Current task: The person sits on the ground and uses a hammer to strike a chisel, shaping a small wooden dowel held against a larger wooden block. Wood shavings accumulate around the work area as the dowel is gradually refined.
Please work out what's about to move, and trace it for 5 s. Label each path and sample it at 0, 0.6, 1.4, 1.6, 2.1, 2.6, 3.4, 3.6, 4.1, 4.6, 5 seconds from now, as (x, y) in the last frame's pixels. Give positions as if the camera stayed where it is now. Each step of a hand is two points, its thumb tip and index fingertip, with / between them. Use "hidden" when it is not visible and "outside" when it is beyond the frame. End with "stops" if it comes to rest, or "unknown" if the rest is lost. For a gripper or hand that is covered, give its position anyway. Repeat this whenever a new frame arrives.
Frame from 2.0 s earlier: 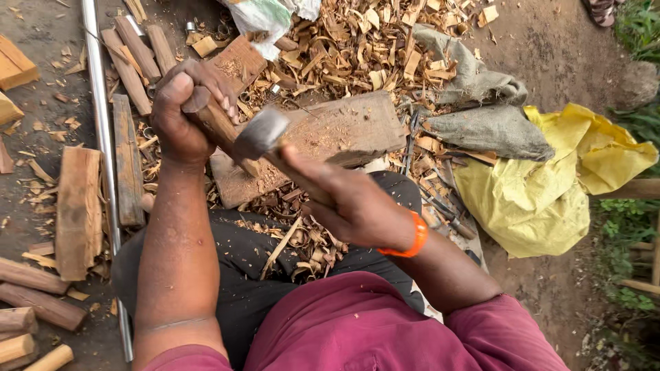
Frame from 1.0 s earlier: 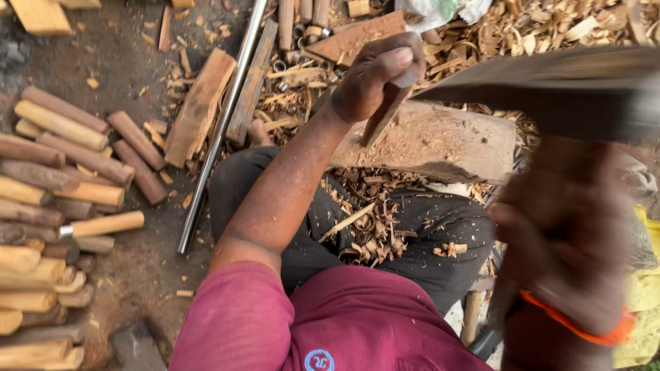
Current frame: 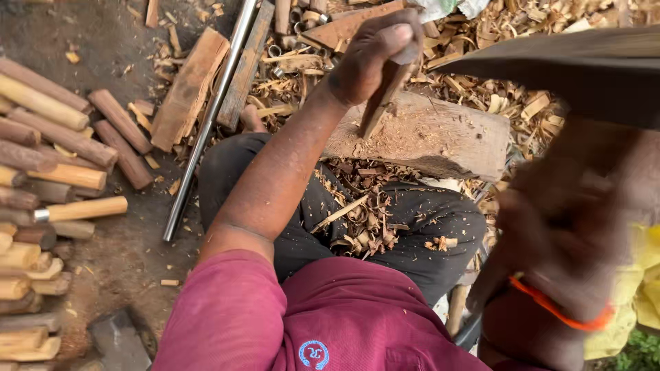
steel adze hammer with wooden handle: (590, 146) (544, 157) (420, 146) (507, 133) (469, 140) (488, 138) (469, 138) (572, 160) (575, 149) (526, 154) (524, 144)
left hand: (402, 37)/(407, 57) (404, 34)/(411, 54) (403, 33)/(409, 38) (402, 35)/(412, 54) (403, 34)/(403, 63) (403, 33)/(415, 57) (400, 45)/(413, 55) (401, 42)/(413, 66) (403, 39)/(415, 59) (401, 29)/(411, 51) (400, 27)/(413, 46)
right hand: (492, 208)/(591, 151) (459, 202)/(541, 139) (414, 190)/(434, 133) (469, 194)/(517, 130) (456, 194)/(498, 124) (452, 190)/(507, 110) (446, 192)/(487, 117) (483, 196)/(600, 119) (478, 191)/(586, 116) (463, 199)/(535, 124) (469, 201)/(550, 126)

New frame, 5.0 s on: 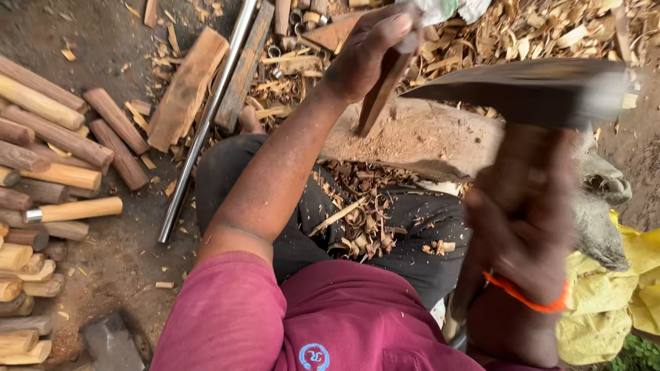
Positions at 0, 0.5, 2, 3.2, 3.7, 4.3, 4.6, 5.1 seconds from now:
steel adze hammer with wooden handle: (524, 149) (561, 156) (596, 161) (413, 135) (412, 135) (399, 147) (403, 147) (412, 157)
dark brown tapered wooden dowel: (387, 85) (387, 85) (387, 93) (360, 88) (365, 91) (359, 79) (351, 70) (372, 76)
left hand: (400, 30)/(413, 49) (400, 29)/(413, 48) (403, 37)/(416, 60) (369, 38)/(383, 51) (376, 35)/(386, 62) (360, 8)/(375, 35) outside/(359, 5) (370, 7)/(391, 26)
right hand: (468, 205)/(550, 132) (481, 208)/(578, 144) (498, 200)/(624, 123) (408, 178)/(435, 123) (403, 183)/(433, 127) (387, 184)/(409, 141) (390, 179)/(416, 134) (396, 192)/(427, 144)

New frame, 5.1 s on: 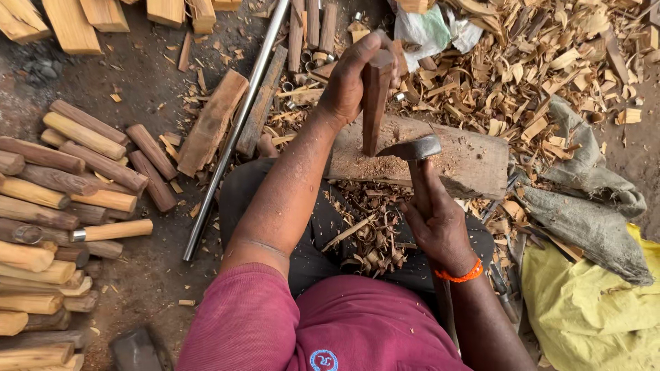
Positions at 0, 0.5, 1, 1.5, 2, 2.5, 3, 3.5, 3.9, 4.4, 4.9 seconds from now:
steel adze hammer with wooden handle: (418, 175) (555, 176) (609, 187) (610, 180) (599, 179) (580, 175) (597, 169) (574, 174) (502, 159) (492, 159) (490, 148)
dark brown tapered wooden dowel: (375, 103) (388, 119) (387, 118) (389, 114) (388, 112) (391, 112) (390, 109) (388, 108) (391, 108) (382, 113) (386, 117)
left hand: (370, 45)/(390, 60) (401, 71)/(415, 90) (399, 69)/(414, 88) (403, 64)/(417, 82) (398, 62)/(412, 80) (399, 59)/(417, 76) (396, 55)/(418, 71) (394, 54)/(416, 69) (395, 57)/(417, 62) (392, 52)/(412, 74) (394, 62)/(407, 84)
right hand: (405, 209)/(431, 162) (483, 212)/(573, 142) (513, 213)/(645, 153) (496, 219)/(599, 158) (493, 212)/(570, 162) (495, 205)/(613, 135) (506, 203)/(583, 163) (495, 210)/(579, 152) (459, 216)/(512, 150) (465, 213)/(504, 154) (457, 199)/(500, 140)

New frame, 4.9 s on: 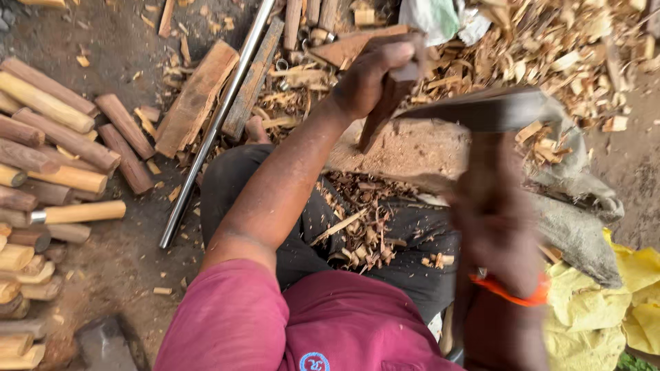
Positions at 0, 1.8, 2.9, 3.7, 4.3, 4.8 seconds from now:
steel adze hammer with wooden handle: (493, 149) (485, 166) (479, 157) (429, 169) (400, 140) (400, 138)
dark brown tapered wooden dowel: (387, 107) (390, 112) (395, 108) (389, 109) (378, 126) (354, 116)
left hand: (401, 48)/(412, 74) (416, 65)/(423, 87) (414, 56)/(424, 78) (404, 55)/(411, 74) (383, 113)/(388, 124) (351, 87)/(362, 102)
right hand: (453, 200)/(505, 143) (446, 195)/(537, 114) (449, 205)/(512, 134) (415, 202)/(443, 159) (387, 170)/(414, 127) (387, 179)/(419, 139)

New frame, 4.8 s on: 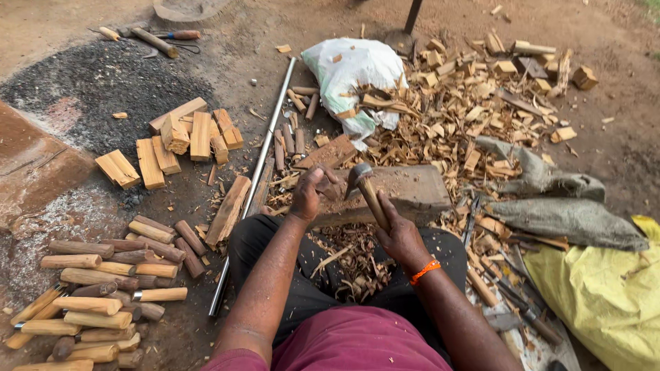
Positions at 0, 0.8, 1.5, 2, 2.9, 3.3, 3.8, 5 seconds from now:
steel adze hammer with wooden handle: (370, 196) (368, 193) (379, 205) (395, 221) (457, 139) (390, 182) (382, 180) (380, 222)
dark brown tapered wooden dowel: (328, 190) (337, 178) (335, 166) (327, 168) (335, 171) (339, 169) (337, 169) (320, 184)
left hand: (317, 172)/(330, 180) (328, 150)/(341, 160) (328, 125)/(347, 146) (306, 133)/(330, 143) (328, 144)/(343, 153) (331, 141)/(345, 148) (327, 139)/(344, 145) (289, 152)/(301, 151)
right hand: (377, 230)/(383, 191) (387, 257)/(396, 216) (396, 270)/(407, 228) (398, 258)/(406, 210) (430, 202)/(457, 153) (390, 219)/(376, 176) (391, 213)/(378, 164) (433, 185)/(427, 174)

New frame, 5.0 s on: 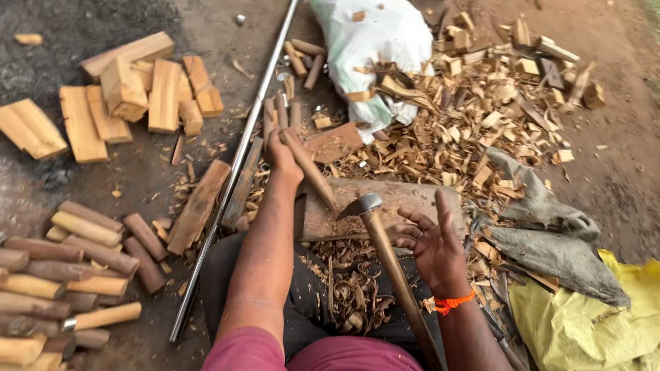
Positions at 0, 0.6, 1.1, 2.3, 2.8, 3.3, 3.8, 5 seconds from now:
steel adze hammer with wooden handle: (381, 239) (389, 233) (469, 211) (392, 217) (409, 215) (406, 216) (384, 215) (415, 210)
dark brown tapered wooden dowel: (309, 170) (326, 168) (342, 179) (347, 181) (341, 184) (339, 184) (336, 182) (319, 201)
left hand: (276, 126)/(292, 127) (295, 119)/(318, 128) (339, 142)/(354, 156) (351, 142)/(359, 148) (339, 140)/(351, 153) (334, 140)/(350, 156) (330, 139)/(346, 152) (330, 248)/(340, 204)
right hand: (453, 216)/(440, 191) (388, 267)/(404, 220) (445, 267)/(502, 199) (411, 273)/(429, 212) (395, 274)/(410, 214) (405, 270)/(435, 207) (389, 271)/(395, 215) (400, 241)/(425, 200)

